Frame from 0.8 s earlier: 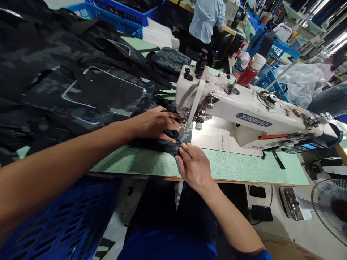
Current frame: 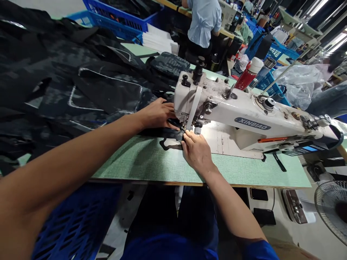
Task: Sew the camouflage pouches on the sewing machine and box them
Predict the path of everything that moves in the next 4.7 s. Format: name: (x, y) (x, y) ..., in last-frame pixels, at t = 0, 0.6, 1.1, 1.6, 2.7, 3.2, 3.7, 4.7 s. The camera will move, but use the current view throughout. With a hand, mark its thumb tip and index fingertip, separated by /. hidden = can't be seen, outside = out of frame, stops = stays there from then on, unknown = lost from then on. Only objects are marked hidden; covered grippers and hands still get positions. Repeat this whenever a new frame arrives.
camouflage pouch with backing panel: (160, 117) (153, 129) (152, 143) (152, 147) (155, 128) (157, 120) (149, 102) (164, 70)
left hand: (176, 126)/(177, 121) (181, 126)/(174, 122) (182, 127)/(172, 128) (182, 130)/(174, 127) (174, 142)/(173, 137) (177, 131)/(171, 131) (158, 120)/(162, 116) (150, 185)/(150, 167)
right hand: (183, 140)/(180, 137) (178, 143)/(176, 139) (182, 143)/(180, 140) (187, 144)/(181, 142) (180, 155)/(177, 148) (181, 145)/(180, 139) (181, 143)/(180, 146) (178, 150)/(177, 144)

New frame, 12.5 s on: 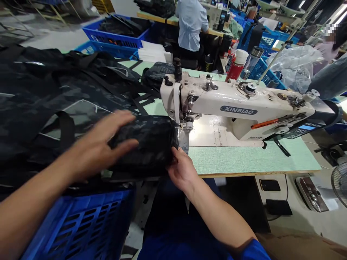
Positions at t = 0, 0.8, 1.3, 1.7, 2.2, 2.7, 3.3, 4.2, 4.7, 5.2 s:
camouflage zip pouch: (144, 144) (142, 143) (141, 143) (142, 143) (148, 126) (149, 124) (148, 119) (151, 120) (152, 115) (152, 111)
small camouflage backing panel: (179, 141) (176, 150) (174, 149) (173, 148) (171, 137) (171, 136) (171, 135) (175, 135) (173, 133) (172, 127)
left hand: (141, 138)/(133, 118) (166, 162)/(169, 153) (168, 161)/(172, 155) (169, 161)/(174, 154) (173, 143)/(177, 137) (172, 141)/(177, 134) (175, 134)/(177, 132) (173, 138)/(173, 134) (175, 133)/(171, 131) (175, 127)/(175, 122)
right hand: (166, 144)/(170, 146) (182, 149)/(181, 146) (181, 158)/(180, 148) (181, 158)/(179, 148) (183, 141)/(182, 134) (182, 138)/(181, 133) (183, 135)/(185, 136) (179, 144)/(177, 146) (182, 144)/(177, 144) (184, 135)/(183, 141)

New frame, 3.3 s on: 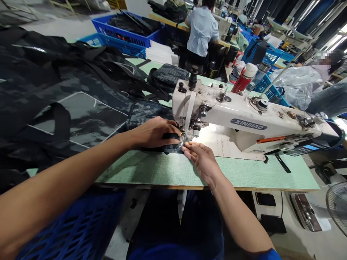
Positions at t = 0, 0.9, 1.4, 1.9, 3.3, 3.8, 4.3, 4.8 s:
camouflage zip pouch: (153, 123) (155, 123) (157, 118) (157, 114) (142, 141) (140, 152) (152, 155) (151, 149)
small camouflage backing panel: (176, 142) (179, 142) (177, 139) (176, 133) (162, 158) (165, 161) (173, 166) (168, 167)
large camouflage panel with straps: (81, 120) (81, 120) (81, 120) (81, 120) (81, 120) (81, 120) (81, 120) (69, 110)
left hand: (178, 140)/(180, 138) (175, 144)/(175, 139) (178, 139)/(173, 136) (178, 132)/(178, 127) unknown
right hand: (187, 143)/(188, 144) (182, 151)/(179, 153) (185, 152)/(179, 150) (187, 142)/(185, 147) (181, 149)/(177, 147) (183, 146)/(180, 148) (188, 152)/(183, 145) (188, 158)/(185, 150)

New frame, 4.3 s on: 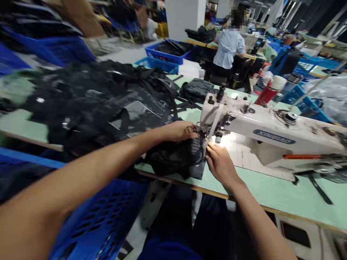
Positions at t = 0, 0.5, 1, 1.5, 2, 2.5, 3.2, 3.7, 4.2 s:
camouflage zip pouch: (175, 153) (175, 148) (178, 150) (177, 147) (176, 142) (178, 140) (178, 141) (177, 140) (180, 131)
small camouflage backing panel: (191, 166) (187, 166) (191, 173) (192, 163) (192, 158) (190, 157) (192, 157) (193, 157) (193, 148)
large camouflage panel with straps: (138, 116) (127, 112) (137, 111) stops
right hand: (205, 155)/(201, 148) (205, 161)/(203, 153) (197, 170)/(193, 164) (197, 170)/(194, 163) (200, 165)/(196, 158) (200, 155)/(203, 155) (199, 160)/(198, 157) (195, 172)/(190, 165) (198, 159)/(194, 154)

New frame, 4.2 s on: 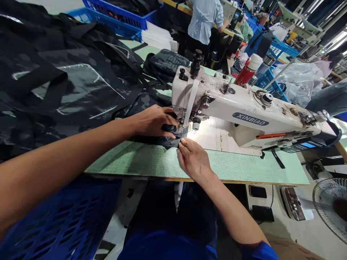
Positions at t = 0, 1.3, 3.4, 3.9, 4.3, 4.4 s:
camouflage zip pouch: (152, 119) (148, 112) (150, 141) (147, 139) (143, 138) (143, 138)
small camouflage backing panel: (171, 139) (170, 132) (175, 158) (171, 158) (170, 150) (170, 151)
right hand: (177, 150)/(172, 145) (185, 136)/(180, 134) (184, 139)/(183, 140) (185, 140)/(183, 141) (186, 136)/(185, 137) (186, 135)/(185, 138)

